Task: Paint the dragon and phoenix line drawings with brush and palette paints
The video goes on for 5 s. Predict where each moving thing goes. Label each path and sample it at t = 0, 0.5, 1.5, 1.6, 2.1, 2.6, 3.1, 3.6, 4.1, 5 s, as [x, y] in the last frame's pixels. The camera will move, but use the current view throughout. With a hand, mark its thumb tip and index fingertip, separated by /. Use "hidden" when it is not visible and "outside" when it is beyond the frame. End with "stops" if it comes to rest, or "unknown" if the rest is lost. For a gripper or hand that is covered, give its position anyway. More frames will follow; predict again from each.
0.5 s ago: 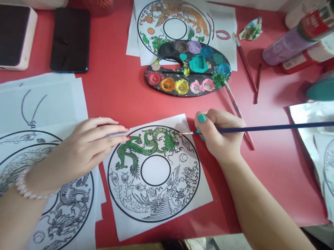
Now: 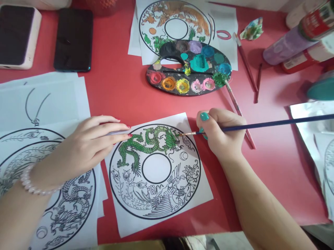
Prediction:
dark blue paintbrush: [262, 125] [272, 125] [258, 114] [254, 115] [279, 196] [245, 186] [244, 181] [238, 175] [241, 174] [245, 174]
right hand: [200, 113]/[216, 136] [200, 114]/[215, 138] [242, 85]/[229, 94] [240, 85]/[228, 94] [226, 143]/[226, 160] [199, 150]/[205, 164] [201, 146]/[207, 164] [200, 144]/[207, 162] [203, 145]/[210, 165] [204, 147]/[211, 167]

